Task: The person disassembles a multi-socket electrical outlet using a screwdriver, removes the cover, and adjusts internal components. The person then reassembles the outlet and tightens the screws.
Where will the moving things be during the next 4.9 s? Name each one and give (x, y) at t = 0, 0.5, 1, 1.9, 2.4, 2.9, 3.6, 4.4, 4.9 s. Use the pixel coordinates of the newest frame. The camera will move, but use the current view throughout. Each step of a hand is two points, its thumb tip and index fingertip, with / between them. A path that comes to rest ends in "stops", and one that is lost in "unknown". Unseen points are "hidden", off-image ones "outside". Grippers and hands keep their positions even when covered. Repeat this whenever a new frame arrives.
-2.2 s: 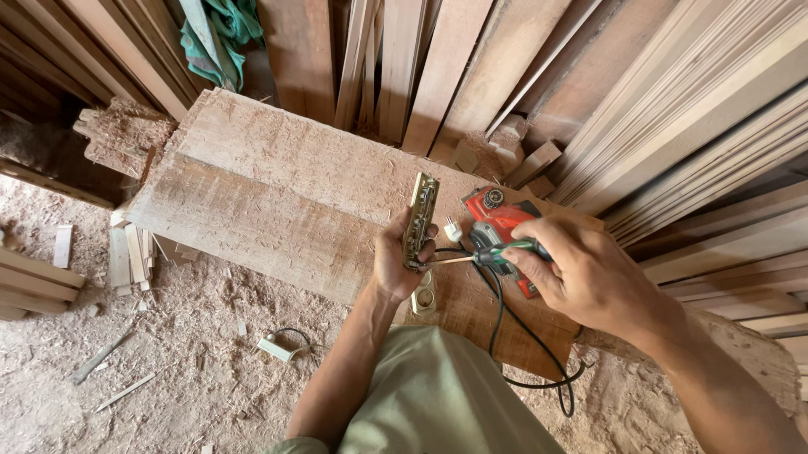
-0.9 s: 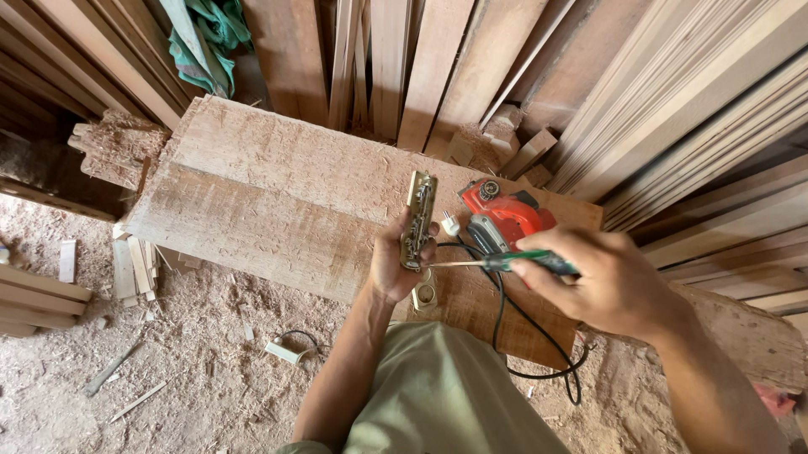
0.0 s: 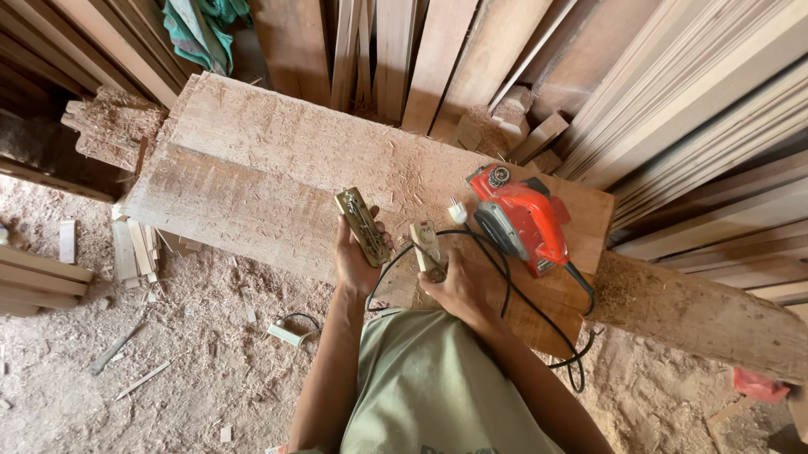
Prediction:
cream power strip base with metal contacts: (362, 227) (415, 235) (428, 238) (440, 237) (442, 239) (435, 243) (419, 235) (427, 233) (428, 229)
cream three-socket power strip cover: (428, 250) (441, 238) (443, 238) (448, 241) (448, 243) (445, 245) (430, 233) (437, 234) (439, 235)
green-handled screwdriver: (436, 266) (452, 265) (455, 266) (474, 265) (473, 266) (480, 262) (476, 285) (464, 283) (466, 279)
left hand: (339, 215)/(377, 206) (395, 220)/(438, 215) (413, 226)/(457, 221) (423, 228)/(467, 225) (427, 228)/(469, 223) (431, 229)/(462, 229) (400, 213)/(448, 213) (406, 216)/(452, 214) (430, 214)/(460, 223)
right hand: (421, 275)/(447, 252) (433, 267)/(456, 234) (437, 268)/(460, 232) (448, 273)/(469, 237) (445, 273)/(466, 238) (459, 263)/(462, 242) (438, 286)/(458, 262) (442, 280)/(467, 249) (442, 285)/(463, 271)

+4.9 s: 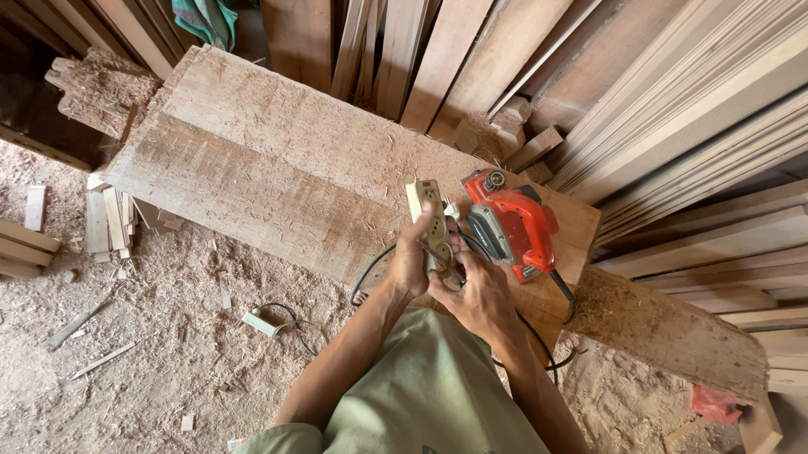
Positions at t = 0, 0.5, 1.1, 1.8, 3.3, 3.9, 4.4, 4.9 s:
cream power strip base with metal contacts: (420, 222) (418, 225) (425, 229) (419, 225) (426, 276) (427, 321) (430, 327) (407, 277)
cream three-socket power strip cover: (434, 224) (432, 227) (434, 224) (431, 221) (440, 274) (440, 320) (445, 325) (421, 273)
green-handled screwdriver: (454, 274) (455, 271) (471, 269) (455, 278) (485, 283) (471, 310) (486, 317) (458, 307)
left hand: (423, 207)/(452, 219) (425, 205)/(449, 214) (414, 193)/(444, 202) (391, 197)/(436, 194) (430, 249)/(453, 244) (441, 322)/(459, 292) (445, 337)/(466, 296) (383, 239)/(433, 245)
right hand: (430, 278)/(451, 266) (427, 279)/(450, 259) (438, 271)/(455, 263) (433, 272)/(453, 245) (469, 272)/(471, 261) (448, 299)/(458, 288) (458, 309)/(466, 305) (425, 311)/(449, 290)

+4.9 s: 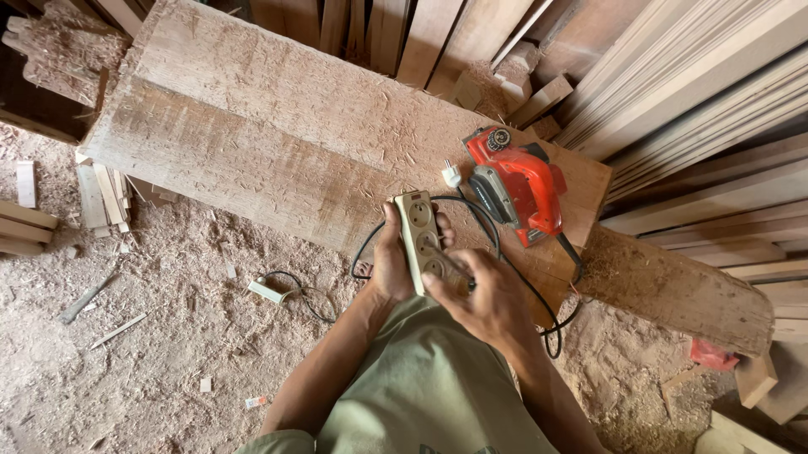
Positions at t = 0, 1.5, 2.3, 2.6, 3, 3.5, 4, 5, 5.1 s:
cream power strip base with metal contacts: (409, 246) (426, 233) (431, 235) (425, 235) (415, 223) (414, 216) (423, 201) (441, 147) (441, 143)
cream three-socket power strip cover: (423, 241) (441, 226) (444, 229) (435, 229) (422, 218) (421, 212) (430, 196) (455, 141) (453, 135)
green-handled screwdriver: (463, 274) (465, 251) (467, 254) (473, 250) (467, 255) (464, 255) (470, 247) (481, 231) (475, 230)
left hand: (381, 207)/(435, 211) (395, 197)/(455, 196) (409, 202)/(460, 208) (427, 201)/(452, 207) (411, 191)/(436, 175) (420, 183)/(434, 171) (429, 162)/(448, 170) (472, 129)/(478, 130) (474, 129)/(476, 131)
right hand: (429, 280)/(453, 257) (433, 258)/(458, 238) (437, 266)/(459, 228) (446, 258)/(449, 234) (448, 254)/(446, 279) (444, 240)/(446, 258) (461, 224)/(448, 218) (473, 201)/(493, 172) (484, 207)/(493, 170)

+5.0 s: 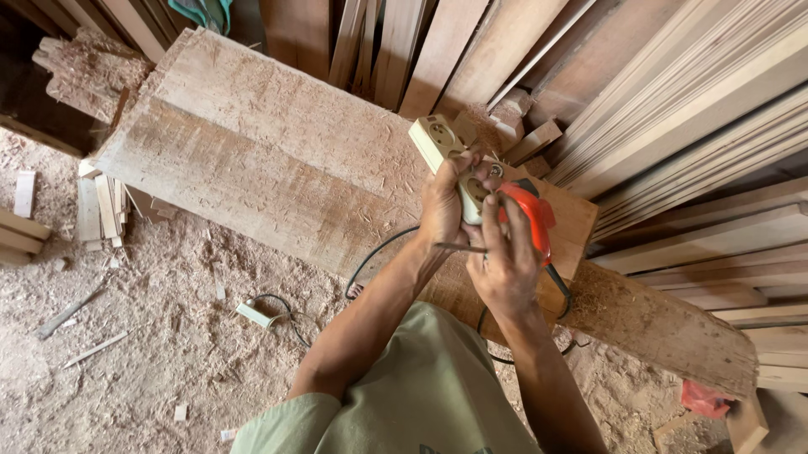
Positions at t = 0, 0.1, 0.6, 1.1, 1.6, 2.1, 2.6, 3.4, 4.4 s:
cream power strip base with metal contacts: (443, 172) (443, 168) (442, 183) (447, 201) (441, 231) (446, 241) (449, 229) (434, 197) (438, 196)
cream three-socket power strip cover: (456, 166) (455, 161) (454, 173) (455, 196) (451, 226) (454, 240) (450, 228) (420, 189) (435, 193)
green-handled screwdriver: (477, 251) (472, 251) (484, 258) (505, 255) (501, 273) (488, 273) (486, 260) (479, 261) (467, 237)
left hand: (472, 156)/(478, 158) (474, 157)/(476, 159) (443, 145)/(468, 158) (458, 167)/(466, 152) (448, 202)/(460, 187) (456, 210)/(466, 194) (451, 211)/(466, 197) (422, 163)/(463, 173) (436, 162)/(459, 178)
right hand: (470, 223)/(490, 197) (481, 230)/(490, 195) (470, 235)/(491, 210) (490, 232)/(479, 253) (478, 257)/(473, 270) (477, 254)/(462, 272) (466, 240)/(456, 254) (450, 252)/(436, 256) (443, 217)/(439, 244)

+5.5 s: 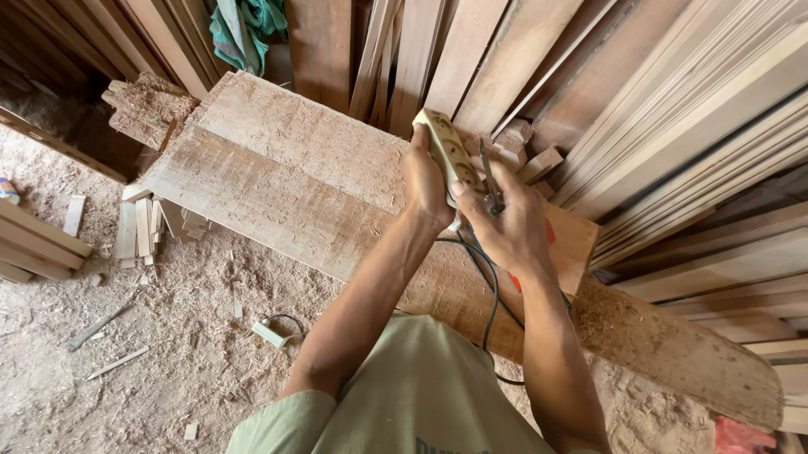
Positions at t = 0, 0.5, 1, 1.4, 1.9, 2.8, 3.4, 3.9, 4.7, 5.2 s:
cream power strip base with metal contacts: (441, 160) (445, 159) (440, 158) (429, 160) (438, 163) (473, 241) (457, 229) (449, 208) (461, 209) (455, 201)
cream three-socket power strip cover: (453, 155) (456, 152) (453, 153) (442, 153) (452, 157) (490, 237) (471, 226) (464, 205) (475, 206) (470, 200)
green-handled screwdriver: (491, 189) (503, 194) (493, 200) (493, 207) (495, 209) (639, 278) (612, 280) (608, 279) (586, 219) (593, 240)
left hand: (420, 128)/(462, 134) (423, 129)/(461, 134) (413, 127)/(462, 138) (454, 147)/(442, 122) (462, 167)/(466, 141) (488, 250)/(497, 182) (474, 235)/(486, 199) (474, 221)/(455, 140) (483, 220)/(486, 165) (480, 209)/(474, 141)
right hand: (461, 189)/(470, 163) (466, 190)/(472, 160) (456, 199)/(467, 160) (455, 212)/(460, 174) (453, 222)/(460, 178) (599, 299)/(592, 263) (581, 290)/(553, 258) (550, 285)/(553, 266) (549, 254)/(553, 238) (547, 255)/(546, 234)

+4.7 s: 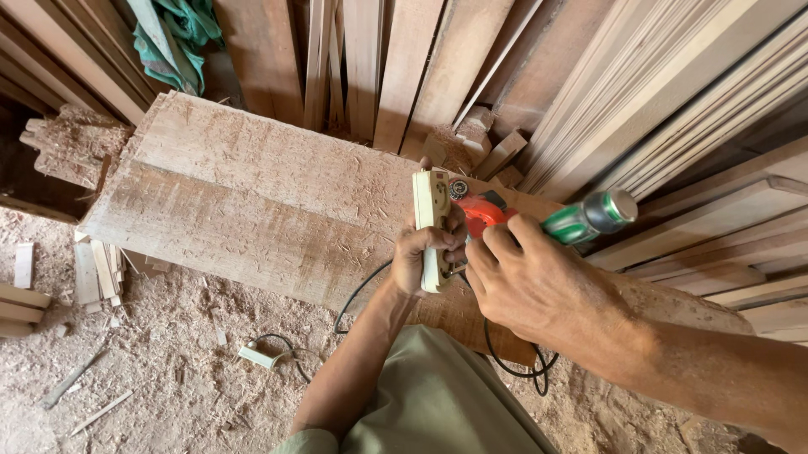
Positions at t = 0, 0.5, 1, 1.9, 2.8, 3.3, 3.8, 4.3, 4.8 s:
cream power strip base with metal contacts: (424, 232) (417, 225) (423, 223) (435, 226) (449, 232) (442, 224) stops
cream three-socket power strip cover: (438, 227) (432, 222) (437, 220) (450, 225) (461, 226) stops
green-handled screwdriver: (549, 233) (558, 253) (568, 239) (553, 238) (565, 200) (569, 195) (559, 205) (578, 219) (573, 220)
left hand: (447, 242)/(444, 182) (442, 232)/(429, 158) (447, 237)/(429, 163) (450, 231)/(462, 209) (453, 207)/(484, 207) (454, 214)/(469, 205) (460, 220)/(474, 204) (462, 228)/(470, 207) (467, 234)/(477, 209)
right hand: (516, 273)/(518, 257) (516, 273)/(512, 252) (515, 251)/(502, 227) (498, 282)/(494, 256) (505, 256)/(492, 240) (508, 254)/(482, 236) (515, 260)/(501, 230) (511, 255)/(504, 231) (509, 262)/(506, 229)

